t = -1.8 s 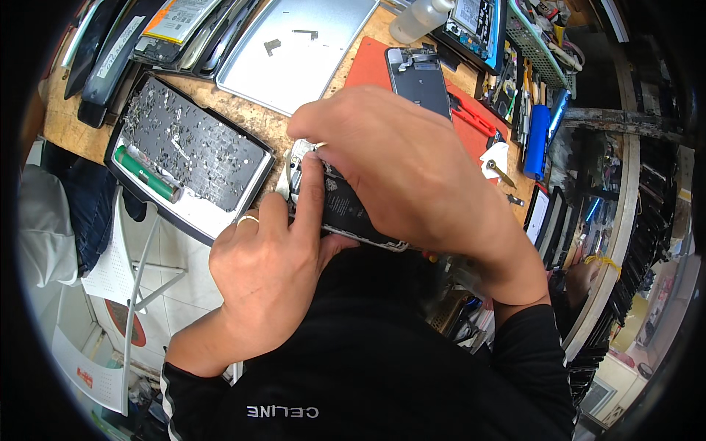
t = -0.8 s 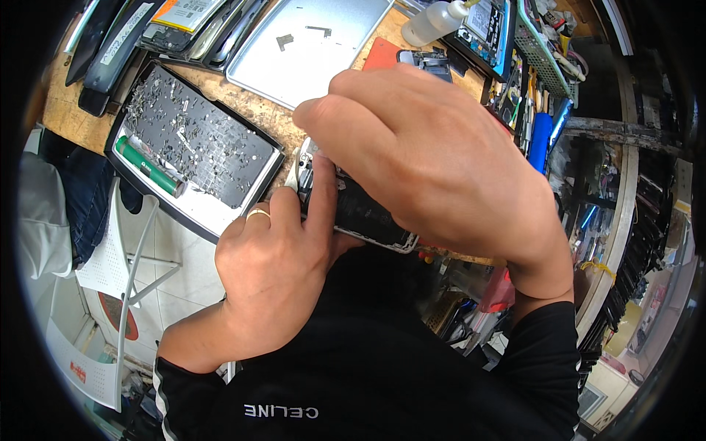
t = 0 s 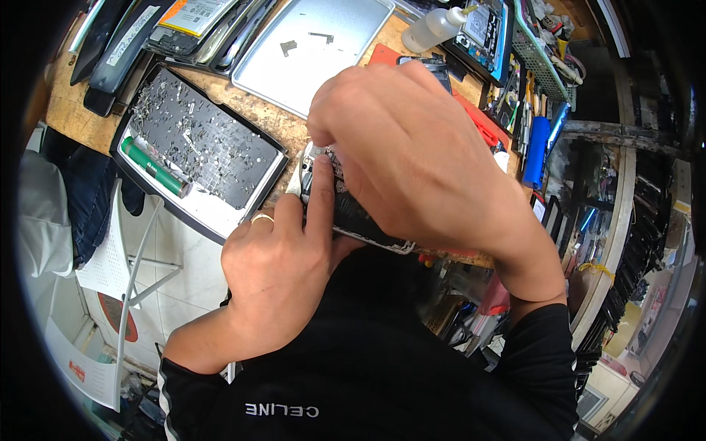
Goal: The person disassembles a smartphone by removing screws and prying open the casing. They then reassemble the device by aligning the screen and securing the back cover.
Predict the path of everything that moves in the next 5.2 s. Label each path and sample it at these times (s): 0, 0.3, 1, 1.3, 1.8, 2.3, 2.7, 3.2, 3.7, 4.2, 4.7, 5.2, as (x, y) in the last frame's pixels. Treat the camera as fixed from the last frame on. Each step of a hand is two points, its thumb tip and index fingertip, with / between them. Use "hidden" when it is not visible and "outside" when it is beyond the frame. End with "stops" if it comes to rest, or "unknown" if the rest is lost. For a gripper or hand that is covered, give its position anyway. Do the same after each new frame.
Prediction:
gold precision screwdriver: hidden (348, 142) (352, 147) (394, 113) (415, 118) (339, 149) (307, 137) (290, 132) (295, 162) (305, 185) (301, 188) (309, 184)
left hand: (338, 248)/(322, 163) (345, 246)/(323, 166) (309, 184)/(307, 163) (293, 133)/(293, 121) (116, 79)/(120, 68) (163, 191)/(161, 155) (210, 196)/(209, 156) (200, 181)/(195, 157) (227, 192)/(216, 179) (228, 203)/(218, 194) (224, 208)/(216, 199) (241, 221)/(214, 184)
right hand: (351, 160)/(330, 141) (377, 138)/(376, 131) (371, 149)/(383, 140) (409, 104)/(443, 112) (410, 116)/(426, 105) (337, 162)/(356, 151) (303, 143)/(321, 132) (285, 137)/(299, 123) (298, 167)/(323, 153) (297, 187)/(323, 171) (294, 188)/(316, 174) (306, 188)/(326, 178)

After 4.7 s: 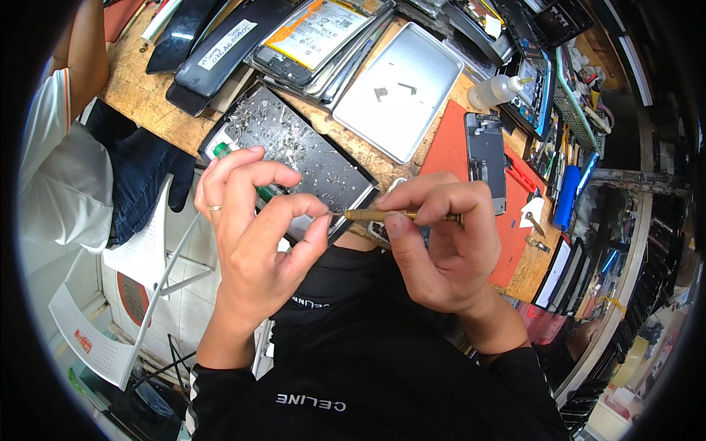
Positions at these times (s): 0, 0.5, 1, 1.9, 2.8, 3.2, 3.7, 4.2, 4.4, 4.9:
gold precision screwdriver: (397, 216) (405, 213) (455, 189) hidden hidden hidden hidden hidden hidden hidden
opened phone body with battery: (382, 227) (382, 227) (419, 226) (419, 226) (423, 228) (424, 229) (423, 231) (418, 238) stops
left hand: (308, 223)/(307, 214) (323, 236)/(311, 201) (387, 266)/(393, 207) (385, 257)/(393, 198) (381, 258)/(391, 195) stops
right hand: (387, 215)/(415, 207) (397, 217)/(423, 211) (441, 186)/(447, 175) (430, 189)/(426, 177) (430, 191)/(430, 165) (434, 185)/(444, 171) (436, 203)/(430, 179) (426, 203)/(424, 180) (428, 196)/(423, 170) (422, 196)/(428, 178)

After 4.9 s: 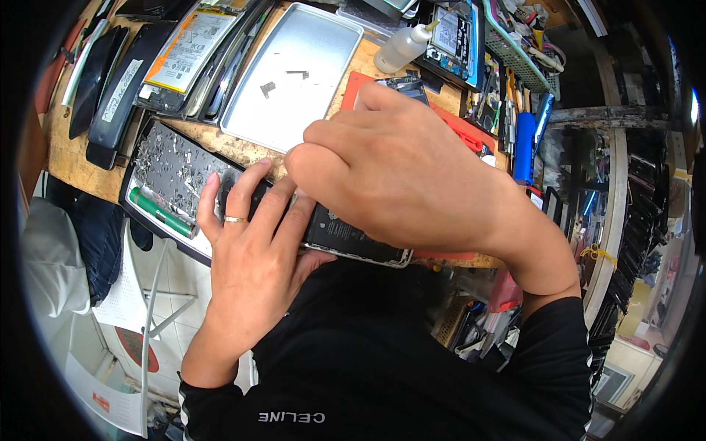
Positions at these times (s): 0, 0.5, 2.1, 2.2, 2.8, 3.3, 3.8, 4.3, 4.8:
gold precision screwdriver: hidden hidden (384, 252) (384, 252) (390, 241) (358, 215) (313, 179) (257, 133) (199, 135)
opened phone body with battery: (346, 234) (348, 223) (348, 256) (348, 256) (355, 249) (343, 223) (314, 226) stops
left hand: (314, 259)/(306, 197) (316, 258)/(307, 195) (296, 227)/(296, 212) (299, 229)/(299, 214) (307, 233)/(298, 182) (216, 237)/(202, 213) (156, 226)/(151, 218) (199, 222)/(183, 186) (209, 228)/(187, 189)
right hand: (323, 192)/(323, 171) (346, 165)/(298, 121) (358, 273)/(361, 214) (358, 275)/(361, 215) (353, 271)/(362, 208) (351, 257)/(356, 183) (401, 196)/(394, 154) (257, 133)/(242, 88) (202, 137)/(185, 105)

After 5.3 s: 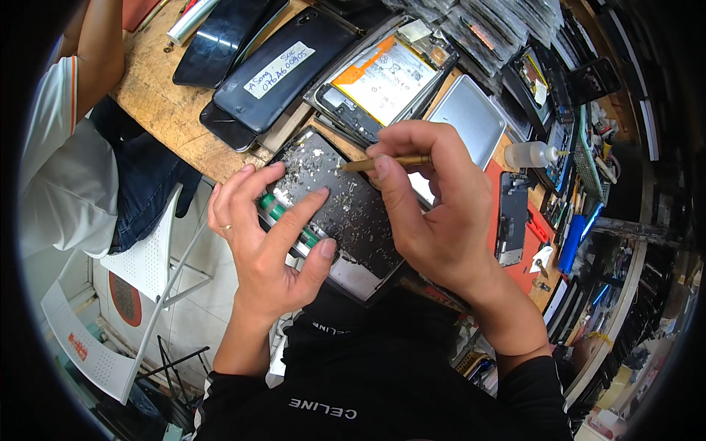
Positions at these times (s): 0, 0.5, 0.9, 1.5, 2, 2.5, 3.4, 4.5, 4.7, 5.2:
gold precision screwdriver: (392, 163) (389, 201) (409, 173) (390, 167) (407, 196) (446, 249) (424, 244) stops
left hand: (331, 241)/(316, 193) (313, 218)/(306, 203) (300, 216)/(292, 211) (260, 198)/(257, 192) (250, 200)/(242, 199) (288, 198)/(285, 189) (305, 201)/(296, 191) (327, 223)/(317, 209) (321, 215)/(304, 200) (315, 217)/(304, 205)
right hand: (381, 161)/(385, 133) (386, 204)/(384, 166) (404, 173)/(408, 142) (389, 169)/(388, 140) (398, 187)/(419, 139) (430, 249)/(465, 205) (405, 240)/(430, 223) (418, 242)/(435, 226) (420, 245)/(435, 229) (423, 246)/(437, 231)

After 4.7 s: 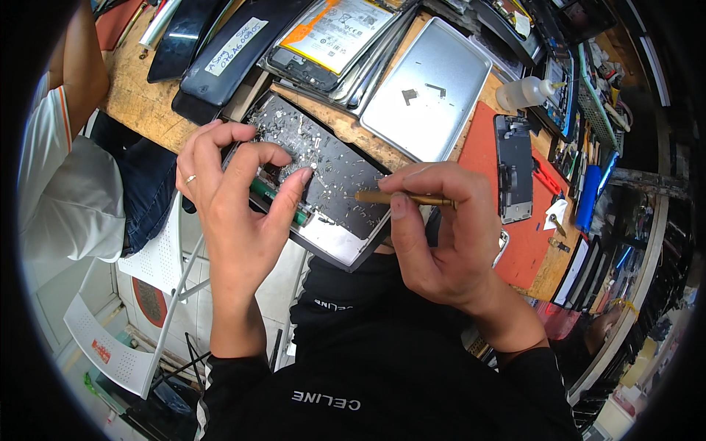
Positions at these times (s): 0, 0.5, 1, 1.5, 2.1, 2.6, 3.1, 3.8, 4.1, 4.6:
gold precision screwdriver: (404, 198) (407, 200) (415, 226) (410, 222) (453, 199) (443, 206) (439, 213) (458, 199) (454, 200) (441, 200)
left hand: (300, 180)/(278, 166) (294, 183)/(279, 171) (321, 226)/(315, 216) (310, 216)/(305, 208) (330, 233)/(340, 215) (329, 244)/(345, 218) (323, 238)/(329, 201) (340, 239)/(346, 200) (334, 227)/(339, 188) (344, 242)/(346, 209)
right hand: (400, 199)/(409, 177) (405, 200)/(413, 180) (407, 223)/(418, 210) (399, 219)/(414, 207) (443, 197)/(457, 182) (433, 203)/(448, 186) (437, 213)/(448, 194) (448, 195)/(466, 182) (446, 195)/(462, 183) (430, 196)/(448, 182)

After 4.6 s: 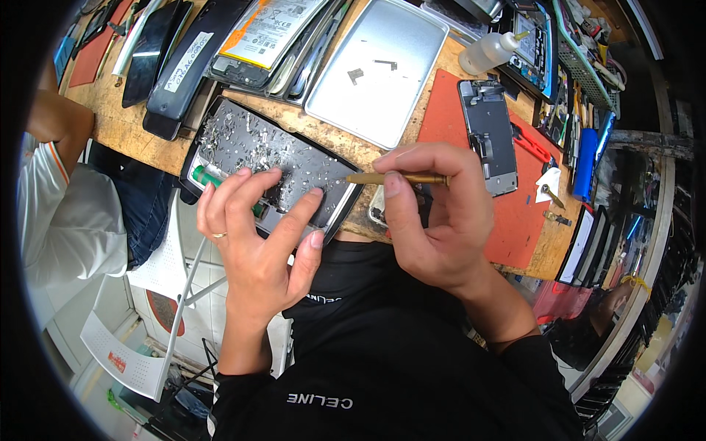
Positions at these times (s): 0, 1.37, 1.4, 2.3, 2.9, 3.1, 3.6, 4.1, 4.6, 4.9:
gold precision screwdriver: (395, 179) (391, 216) (391, 216) (389, 217) (366, 172) (357, 171) (371, 166) (367, 166) (360, 166) (356, 168)
left hand: (312, 232)/(310, 199) (319, 219)/(315, 210) (320, 220)/(315, 210) (320, 224)/(317, 215) (255, 197)/(252, 190) (257, 196)/(254, 179) (262, 189)/(257, 148) (271, 203)/(260, 160) (278, 212)/(258, 167) (308, 228)/(293, 184)
right hand: (385, 176)/(398, 159) (395, 221)/(400, 206) (396, 220)/(401, 206) (394, 220)/(401, 205) (360, 177)/(366, 155) (353, 176)/(357, 153) (369, 171)/(374, 149) (372, 171)/(374, 149) (358, 169)/(362, 148) (355, 171)/(358, 150)

